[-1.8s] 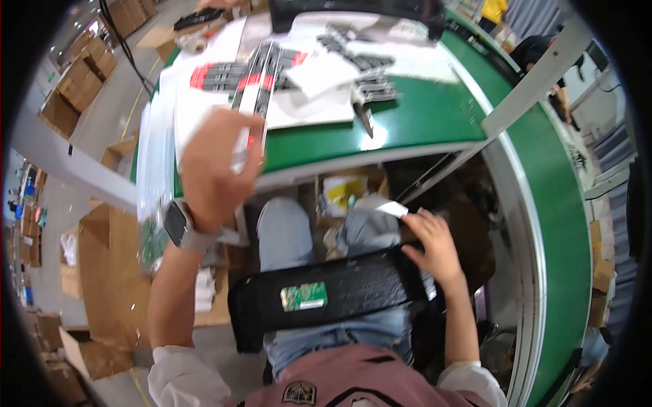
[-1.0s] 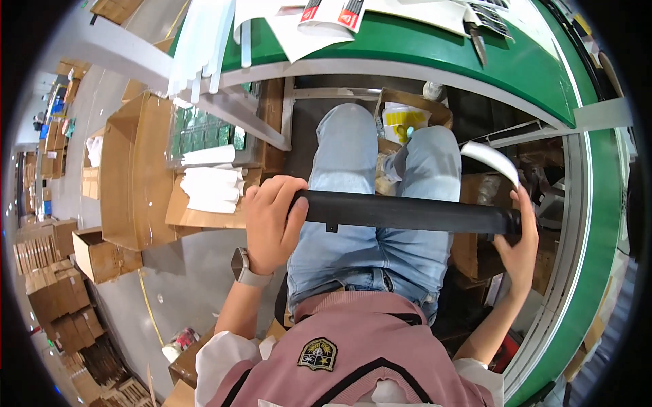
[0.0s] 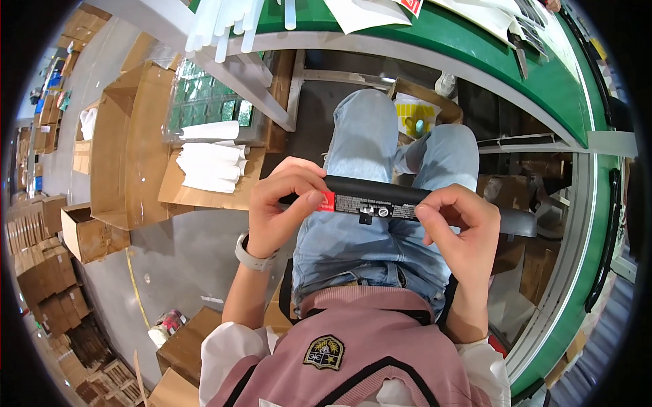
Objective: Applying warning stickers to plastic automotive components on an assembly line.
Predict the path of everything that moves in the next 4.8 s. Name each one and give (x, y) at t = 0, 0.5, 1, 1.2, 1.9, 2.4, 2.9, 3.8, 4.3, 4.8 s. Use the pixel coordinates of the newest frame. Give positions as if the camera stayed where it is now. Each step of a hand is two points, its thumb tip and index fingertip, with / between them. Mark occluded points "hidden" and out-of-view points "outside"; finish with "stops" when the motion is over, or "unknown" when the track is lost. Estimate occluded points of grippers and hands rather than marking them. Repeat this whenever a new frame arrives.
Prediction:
black plastic panel: (397, 198) (398, 202) (390, 204) (388, 206) (390, 206) (393, 208) (393, 207) (442, 211) (602, 321) (600, 325)
black and red warning sticker: (367, 207) (358, 212) (359, 214) (358, 217) (357, 218) (355, 219) (353, 216) (359, 199) hidden hidden
left hand: (322, 201)/(314, 201) (319, 198)/(304, 207) (319, 201)/(302, 208) (317, 203)/(300, 211) (315, 207)/(301, 213) (314, 207)/(284, 216) (315, 200)/(286, 213) (306, 174)/(301, 172) (311, 129)/(307, 139) (365, 154)/(358, 158)
right hand: (419, 208)/(426, 210) (403, 211)/(415, 213) (401, 214)/(413, 217) (400, 216)/(412, 219) (400, 219)/(411, 222) (397, 219)/(409, 224) (396, 216)/(409, 221) (511, 234)/(515, 212) (549, 352)/(551, 353) (560, 338)/(555, 345)

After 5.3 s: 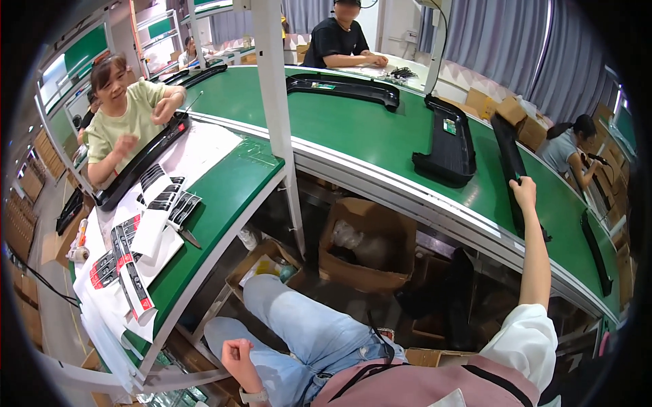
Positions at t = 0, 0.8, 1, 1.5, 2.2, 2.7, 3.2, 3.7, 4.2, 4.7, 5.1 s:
black plastic panel: (514, 171) (316, 315) (289, 341) (285, 346) (285, 346) (285, 346) (285, 346) (286, 343) (264, 342) (255, 326) (241, 336)
sheet of warning stickers: (130, 273) (130, 273) (130, 273) (124, 269) (144, 306) (155, 312) (146, 293) (127, 305) stops
black and red warning sticker: hidden hidden hidden hidden (168, 340) (174, 346) (168, 330) (242, 294) (274, 294) (227, 351) (219, 362)
left hand: (244, 339)/(244, 345) (241, 388)/(231, 367) (239, 400)/(232, 384) (190, 376)/(190, 369) (144, 323)/(142, 310) (157, 330)/(153, 319) (139, 308)/(138, 300) (156, 325)/(144, 314) (207, 383)/(211, 382) (204, 376)/(206, 370) (208, 380)/(213, 384)
right hand: (513, 179)/(520, 180) (287, 394)/(262, 368) (259, 385)/(250, 380) (153, 296)/(133, 292) (161, 310)/(144, 299) (173, 318)/(163, 311) (181, 306)/(174, 303) (286, 290)/(261, 282) (296, 278)/(290, 278) (254, 327)/(244, 322) (227, 338)/(229, 337)

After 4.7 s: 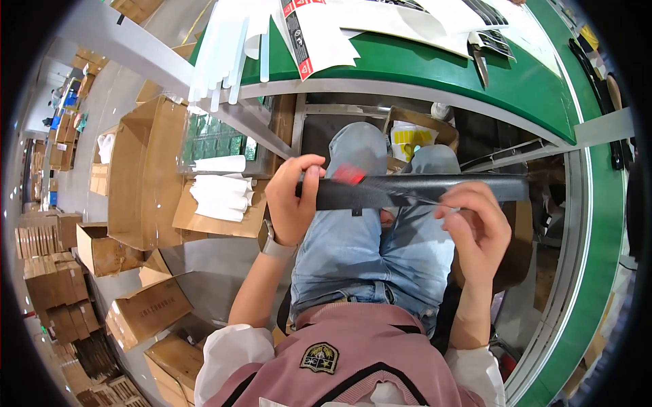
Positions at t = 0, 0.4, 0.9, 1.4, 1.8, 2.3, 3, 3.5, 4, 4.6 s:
black plastic panel: (407, 189) (392, 181) (391, 186) (391, 189) (388, 190) (389, 190) (418, 181) (588, 338) (568, 351) (596, 311)
black and red warning sticker: (385, 190) (352, 181) (347, 192) (347, 196) (345, 197) (345, 199) (338, 187) hidden hidden hidden
left hand: (310, 168)/(319, 165) (313, 179)/(308, 186) (315, 189)/(300, 194) (317, 195)/(292, 198) (314, 194)/(288, 191) (314, 195)/(288, 194) (296, 183)/(277, 182) (299, 148)/(295, 155) (327, 158)/(327, 162) (337, 143)/(333, 140)
right hand: (444, 216)/(447, 202) (396, 177)/(398, 179) (386, 188)/(396, 189) (387, 193)/(396, 193) (384, 193)/(395, 192) (396, 198)/(425, 191) (479, 190)/(478, 170) (563, 371)/(563, 374) (583, 343)/(591, 340) (357, 39)/(358, 3)

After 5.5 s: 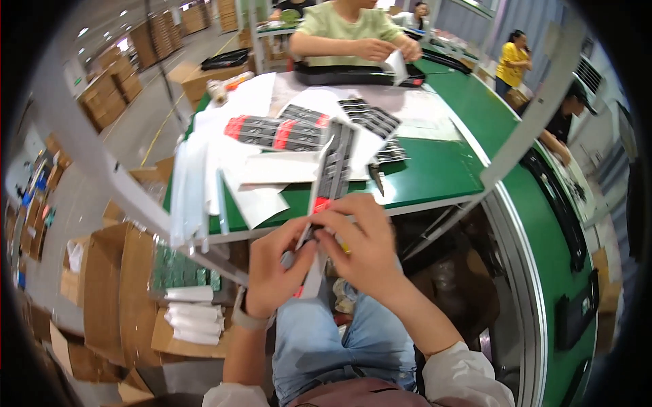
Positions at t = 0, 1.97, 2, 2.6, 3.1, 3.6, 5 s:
black plastic panel: (576, 385) (576, 385) (576, 385) (565, 377) hidden (506, 375) (333, 325)
sheet of warning stickers: (326, 203) (193, 162) (209, 158) (247, 179) stops
black and red warning sticker: (305, 244) (570, 258) (589, 273) (588, 359) hidden outside (312, 329)
left hand: (305, 244)/(308, 219) (207, 132)/(205, 140) (210, 132)/(205, 139) (402, 211)/(408, 202) outside/(541, 381) (317, 377)/(336, 361) (282, 331)/(278, 329)
right hand: (321, 236)/(317, 218) (552, 290)/(563, 288) (564, 305)/(580, 303) (552, 392)/(578, 378) unknown

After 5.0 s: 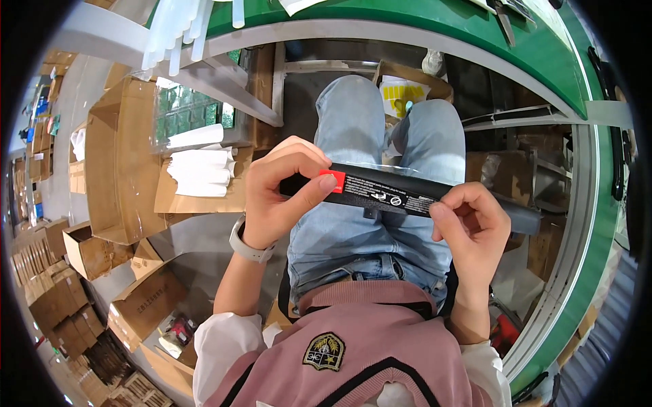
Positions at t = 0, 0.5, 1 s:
black and red warning sticker: (377, 193) (368, 202) (368, 204)
left hand: (329, 189)/(321, 184) (320, 190)/(306, 193) (322, 195)/(300, 196)
right hand: (431, 207)/(441, 205) (414, 208)/(426, 211) (413, 211)/(426, 213)

